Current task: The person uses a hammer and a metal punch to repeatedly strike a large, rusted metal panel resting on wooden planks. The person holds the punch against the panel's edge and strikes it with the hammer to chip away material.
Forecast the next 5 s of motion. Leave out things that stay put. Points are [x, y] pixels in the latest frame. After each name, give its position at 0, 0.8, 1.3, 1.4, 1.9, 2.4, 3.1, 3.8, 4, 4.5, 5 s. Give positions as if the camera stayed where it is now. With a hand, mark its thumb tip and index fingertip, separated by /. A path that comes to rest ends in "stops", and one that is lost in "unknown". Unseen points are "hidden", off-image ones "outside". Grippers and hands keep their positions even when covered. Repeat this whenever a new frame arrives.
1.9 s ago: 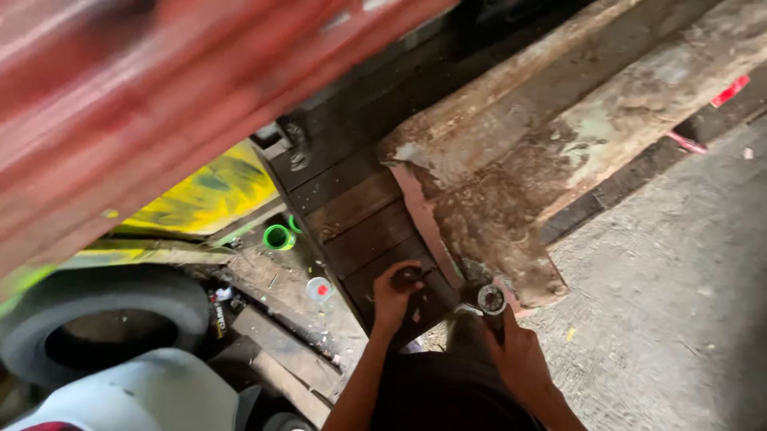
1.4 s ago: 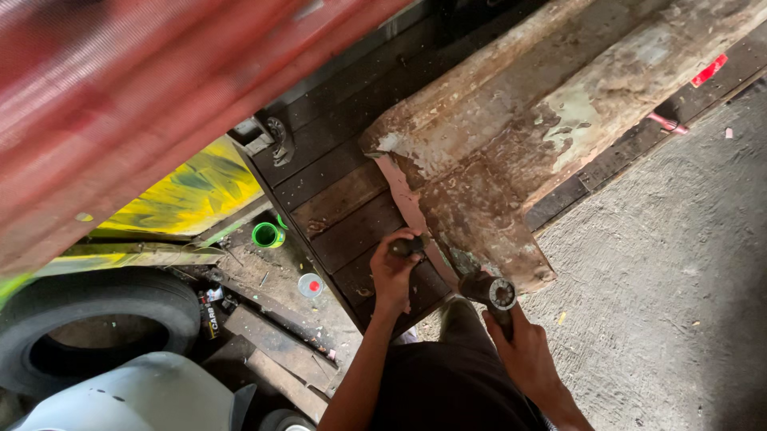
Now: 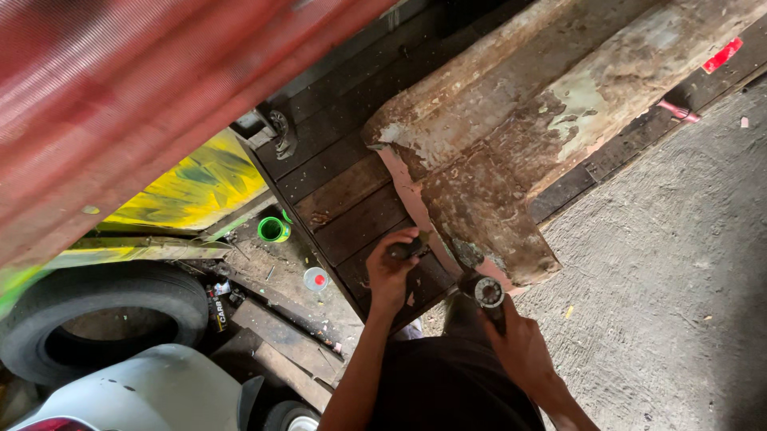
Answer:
hammer with cylindrical metal head and black handle: [485, 295] [498, 292] [493, 290] [493, 287] [536, 285] [525, 286] [499, 276] [463, 308] [471, 313] [478, 309] [462, 314]
dark-handled metal punch: [404, 249] [417, 246] [428, 255] [432, 257] [421, 255] [420, 252] [425, 254] [416, 264] [410, 264] [420, 272] [423, 267]
left hand: [420, 261]/[410, 242] [431, 256]/[426, 239] [440, 264]/[439, 247] [443, 263]/[444, 249] [436, 264]/[433, 246] [433, 264]/[428, 244] [440, 260]/[438, 241] [431, 276]/[426, 257] [428, 276]/[419, 257] [437, 287]/[429, 268] [432, 286]/[431, 263]
right hand: [483, 318]/[501, 305] [495, 317]/[505, 302] [490, 316]/[498, 295] [487, 312]/[496, 294] [527, 311]/[538, 307] [514, 312]/[527, 315] [502, 316]/[510, 301] [468, 336]/[479, 311] [474, 335]/[488, 318] [477, 334]/[491, 311] [465, 343]/[474, 304]

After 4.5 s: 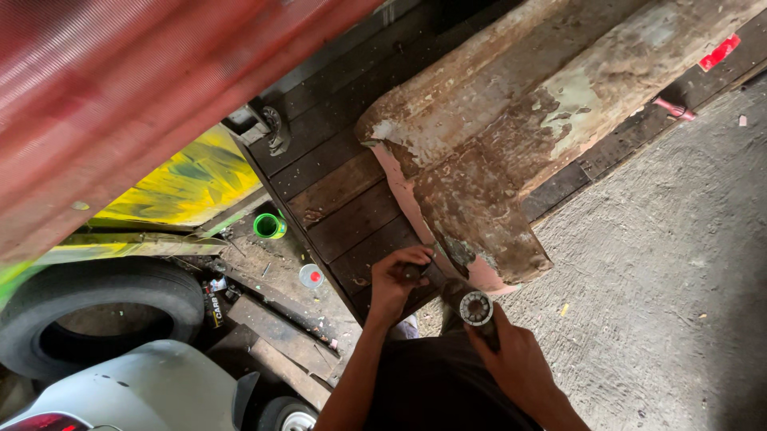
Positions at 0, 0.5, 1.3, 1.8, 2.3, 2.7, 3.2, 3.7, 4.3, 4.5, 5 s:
hammer with cylindrical metal head and black handle: [471, 306] [455, 312] [415, 313] [427, 311] [428, 298] [374, 360] [417, 310] [411, 324] [415, 318] [415, 318] [391, 348]
left hand: [431, 284]/[422, 266] [426, 284]/[424, 261] [413, 280]/[421, 262] [417, 276]/[418, 260] [425, 274]/[426, 254] [432, 273]/[425, 250] [408, 269]/[429, 266] [426, 284]/[421, 263] [424, 275]/[418, 258] [424, 274]/[417, 259] [430, 274]/[425, 250]
right hand: [469, 332]/[484, 309] [457, 341]/[467, 301] [433, 349]/[441, 308] [441, 345]/[447, 306] [440, 328]/[451, 294] [406, 402]/[415, 350] [439, 346]/[454, 310] [429, 359]/[444, 327] [434, 355]/[445, 319] [435, 354]/[447, 316] [421, 384]/[432, 336]

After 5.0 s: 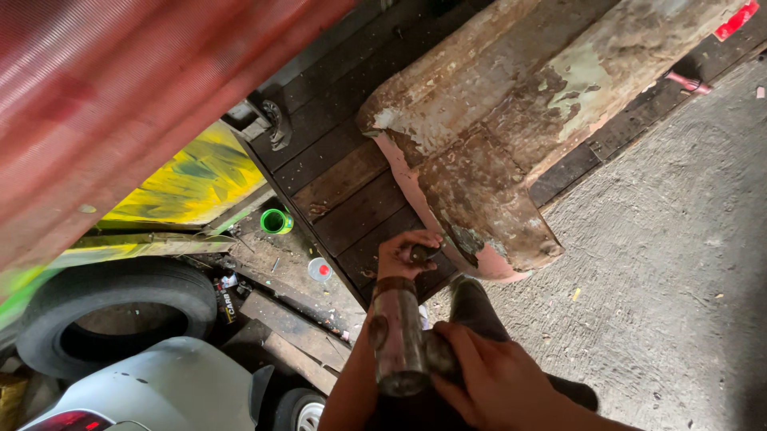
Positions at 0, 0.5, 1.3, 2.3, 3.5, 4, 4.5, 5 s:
hammer with cylindrical metal head and black handle: [401, 339] [397, 326] [391, 334] [428, 311] [450, 286] [457, 309] [464, 308] [436, 310]
dark-handled metal punch: [421, 251] [423, 252] [425, 252] [416, 257] [425, 273] [414, 262] [424, 267] [429, 260]
left hand: [438, 263]/[433, 239] [444, 264]/[436, 242] [444, 262]/[437, 239] [432, 270]/[424, 252] [452, 274]/[448, 259] [435, 277]/[423, 259] [439, 284]/[430, 264] [437, 274]/[436, 254]
right hand: [433, 374]/[441, 326] [427, 362]/[434, 318] [425, 375]/[432, 324] [442, 339]/[459, 308] [457, 311]/[469, 291] [464, 335]/[477, 307] [471, 336]/[481, 318] [448, 339]/[459, 315]

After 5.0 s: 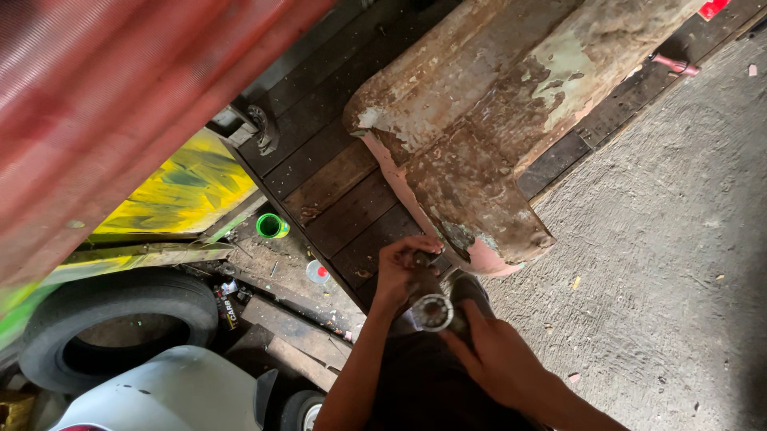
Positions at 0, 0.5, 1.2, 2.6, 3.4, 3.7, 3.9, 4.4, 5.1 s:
hammer with cylindrical metal head and black handle: [431, 308] [443, 274] [450, 307] [446, 316] [418, 348] [461, 283] [464, 294] [482, 289] [488, 253]
dark-handled metal punch: [423, 257] [422, 262] [422, 260] [427, 264] [435, 267] [427, 279] [418, 271] [413, 253] [385, 212]
left hand: [433, 271]/[430, 251] [448, 272]/[447, 255] [437, 273]/[429, 253] [440, 281]/[428, 258] [451, 284]/[443, 258] [442, 281]/[441, 264] [434, 284]/[425, 264] [433, 261]/[427, 239] [403, 216]/[392, 204]
right hand: [445, 336]/[455, 311] [449, 302]/[466, 295] [458, 336]/[468, 321] [454, 345]/[470, 329] [438, 381]/[447, 338] [465, 310]/[474, 295] [472, 323]/[482, 309] [491, 316]/[489, 305] [492, 278]/[489, 288]

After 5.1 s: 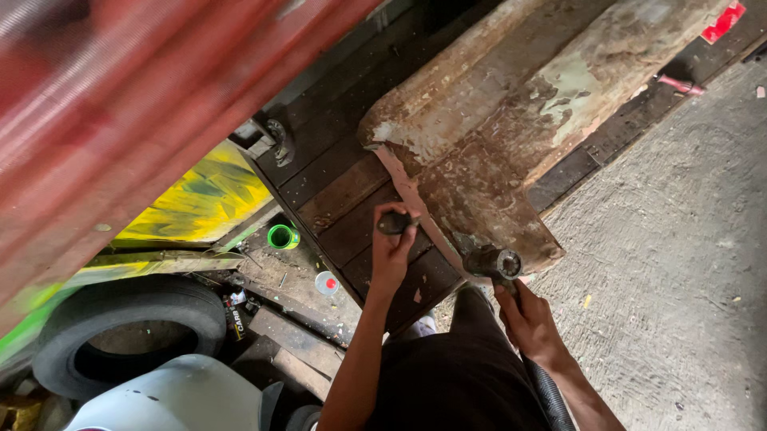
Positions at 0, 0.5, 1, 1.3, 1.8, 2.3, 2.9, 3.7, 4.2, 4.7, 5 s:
hammer with cylindrical metal head and black handle: [497, 266] [495, 249] [492, 232] [503, 218] [488, 226] [500, 227] [444, 234] [510, 206] [402, 221] [504, 168] [501, 193]
dark-handled metal punch: [395, 223] [403, 202] [416, 203] [426, 211] [391, 213] [398, 215] [419, 216] [408, 216] [403, 214] stops
left hand: [414, 227]/[403, 215] [423, 209]/[412, 197] [435, 202]/[427, 196] [446, 207]/[436, 198] [407, 206]/[402, 203] [415, 208]/[407, 207] [424, 208]/[417, 198] [427, 212]/[416, 206] [442, 208]/[434, 201] [418, 209]/[407, 204] [425, 218]/[405, 209]
right hand: [501, 290]/[498, 301] [497, 274]/[494, 288] [490, 256]/[489, 274] [507, 258]/[502, 264] [486, 252]/[492, 254] [499, 254]/[501, 259] [449, 256]/[459, 244] [509, 232]/[511, 249] [426, 244]/[434, 218] [508, 195]/[510, 205] [507, 226]/[505, 228]

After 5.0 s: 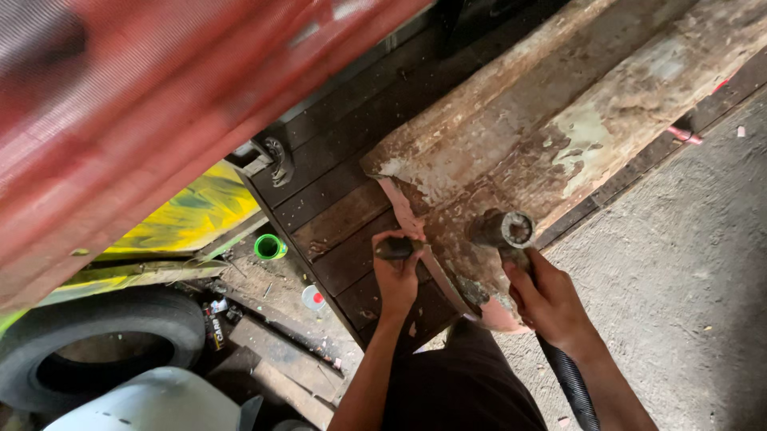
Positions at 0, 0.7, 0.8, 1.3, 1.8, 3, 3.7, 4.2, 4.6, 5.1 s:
hammer with cylindrical metal head and black handle: [505, 232] [411, 245] [378, 291] [422, 289] [401, 309] [461, 348] [451, 336] [465, 330] [464, 330] [456, 329]
dark-handled metal punch: [398, 248] [411, 245] [412, 245] [396, 264] [412, 271] [424, 285] [426, 277] [411, 281] [399, 275] [403, 264]
left hand: [425, 249]/[405, 240] [425, 243]/[418, 229] [430, 249]/[420, 234] [429, 277]/[409, 256] [432, 274]/[418, 262] [436, 277]/[438, 269] [440, 277]/[438, 264] [417, 277]/[422, 262] [421, 268]/[413, 262] [425, 260]/[416, 254]
right hand: [509, 268]/[506, 268] [434, 298]/[431, 267] [423, 319]/[426, 272] [447, 331]/[451, 330] [427, 351]/[431, 327] [465, 367]/[461, 335] [466, 370]/[466, 328] [472, 355]/[478, 315] [475, 363]/[478, 325] [466, 362]/[468, 318]

